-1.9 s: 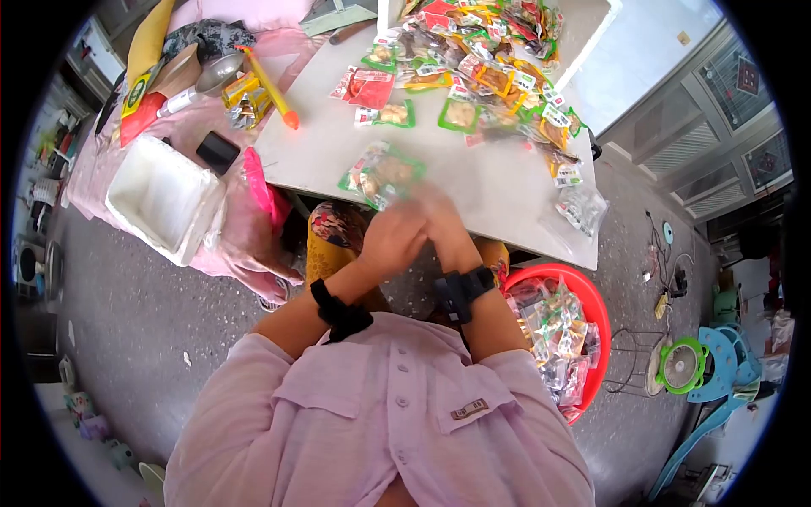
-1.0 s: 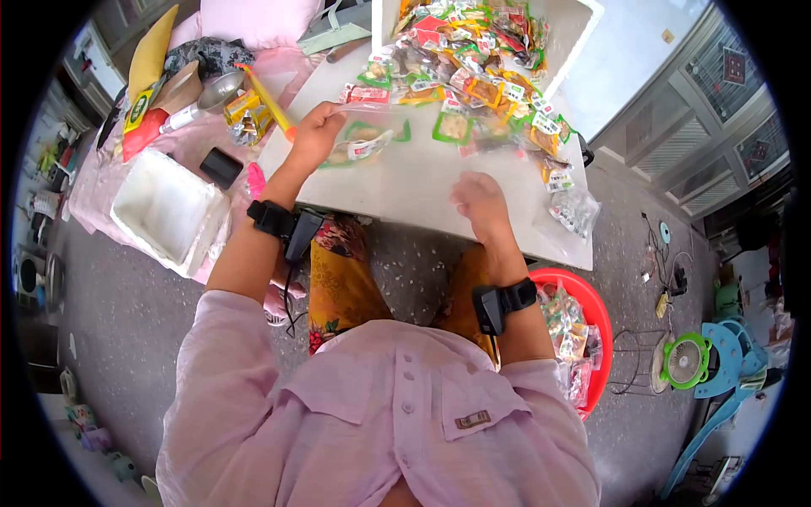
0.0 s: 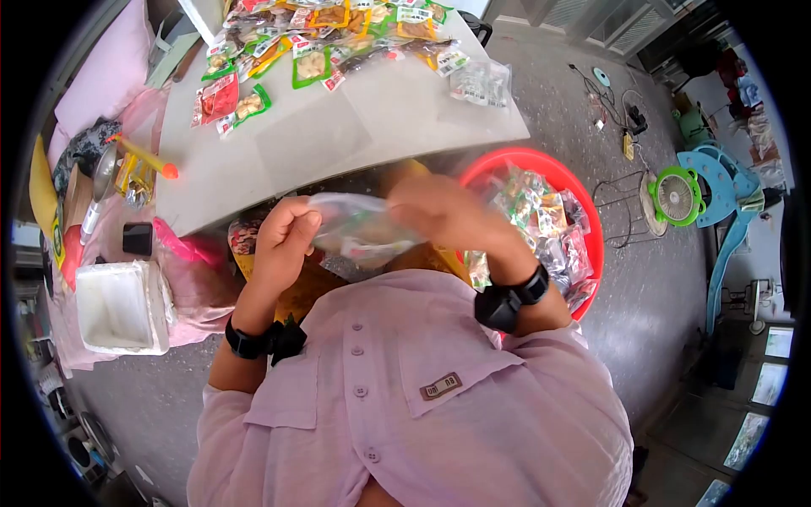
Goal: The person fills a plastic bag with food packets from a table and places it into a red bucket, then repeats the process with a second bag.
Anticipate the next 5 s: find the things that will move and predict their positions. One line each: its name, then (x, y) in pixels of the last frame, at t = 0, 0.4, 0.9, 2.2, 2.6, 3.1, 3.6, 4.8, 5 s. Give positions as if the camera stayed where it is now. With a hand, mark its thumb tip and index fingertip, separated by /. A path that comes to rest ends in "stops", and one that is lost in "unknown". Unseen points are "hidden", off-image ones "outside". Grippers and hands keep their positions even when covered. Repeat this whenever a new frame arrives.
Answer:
clear plastic bag filled with snack packets: (364, 231) (505, 195) (540, 246) (496, 200) hidden hidden hidden hidden hidden
clear plastic bag: (308, 133) (308, 133) (308, 133) (308, 133) (308, 133) (308, 133) (308, 133) (307, 143) (272, 160)
left hand: (309, 215)/(315, 212) (288, 233)/(288, 231) (291, 238)/(290, 235) (280, 235)/(280, 233) (145, 262)/(134, 257) (139, 301)/(137, 301) (244, 191)/(239, 176) (317, 146)/(306, 152) (308, 147)/(304, 152)
right hand: (403, 214)/(402, 209) (551, 197)/(549, 198) (605, 245)/(605, 247) (490, 172)/(488, 171) (412, 176)/(411, 170) (400, 180)/(398, 176) (387, 125)/(387, 113) (322, 134)/(323, 127) (321, 136)/(323, 126)

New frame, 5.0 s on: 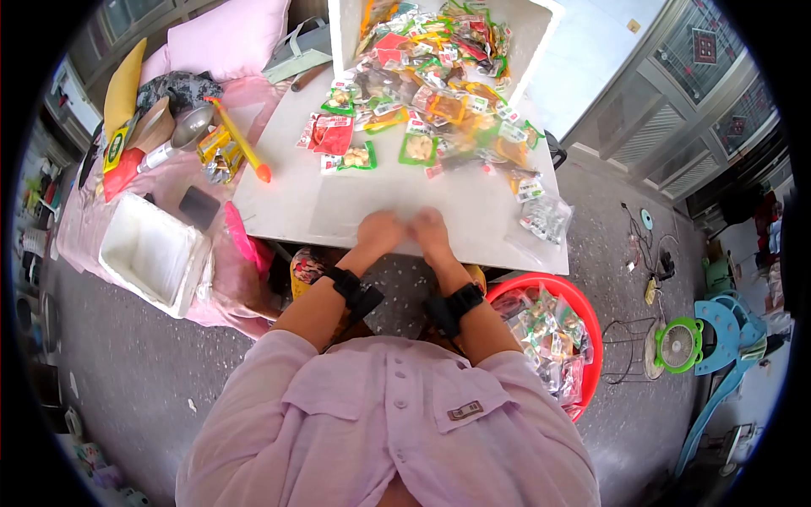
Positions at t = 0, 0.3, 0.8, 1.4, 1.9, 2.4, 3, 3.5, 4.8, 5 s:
dark snack packet with red and white label: (459, 161) (459, 161) (459, 161) (459, 161) (431, 167) (444, 184) (444, 229) (428, 223) (375, 201) (375, 200)
green packet of pale snacks: (418, 147) (418, 147) (418, 147) (418, 147) (403, 146) (395, 144) stops
right hand: (412, 219)/(416, 210) (404, 212)/(412, 205) (403, 217)/(401, 212) (489, 170)/(489, 166) (454, 181)/(456, 180) (475, 197)/(480, 195) (482, 241)/(487, 241) (461, 236)/(465, 232) (417, 225)/(415, 223) (485, 189)/(486, 188)

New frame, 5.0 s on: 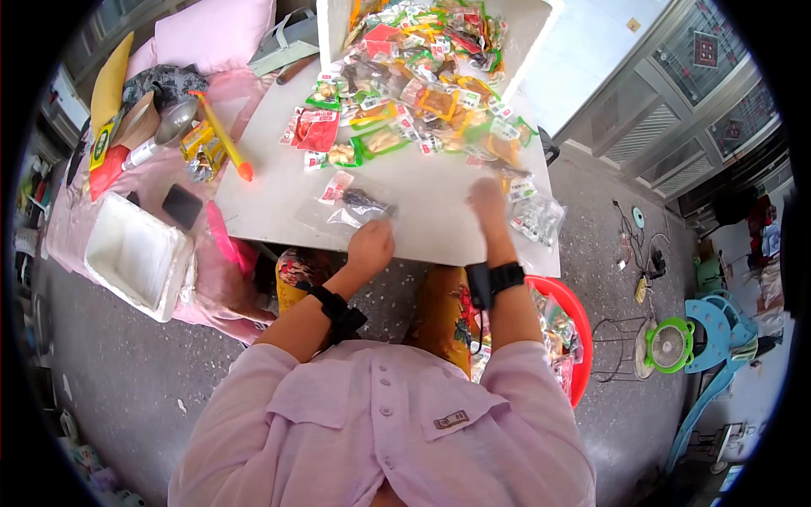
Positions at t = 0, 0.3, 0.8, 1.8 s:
brown snack packet with red and white label: (502, 169) (502, 169) (482, 174) (420, 233)
right hand: (475, 189)/(476, 187) (534, 170)/(538, 175) (509, 186)/(511, 187) (456, 245)/(458, 245)

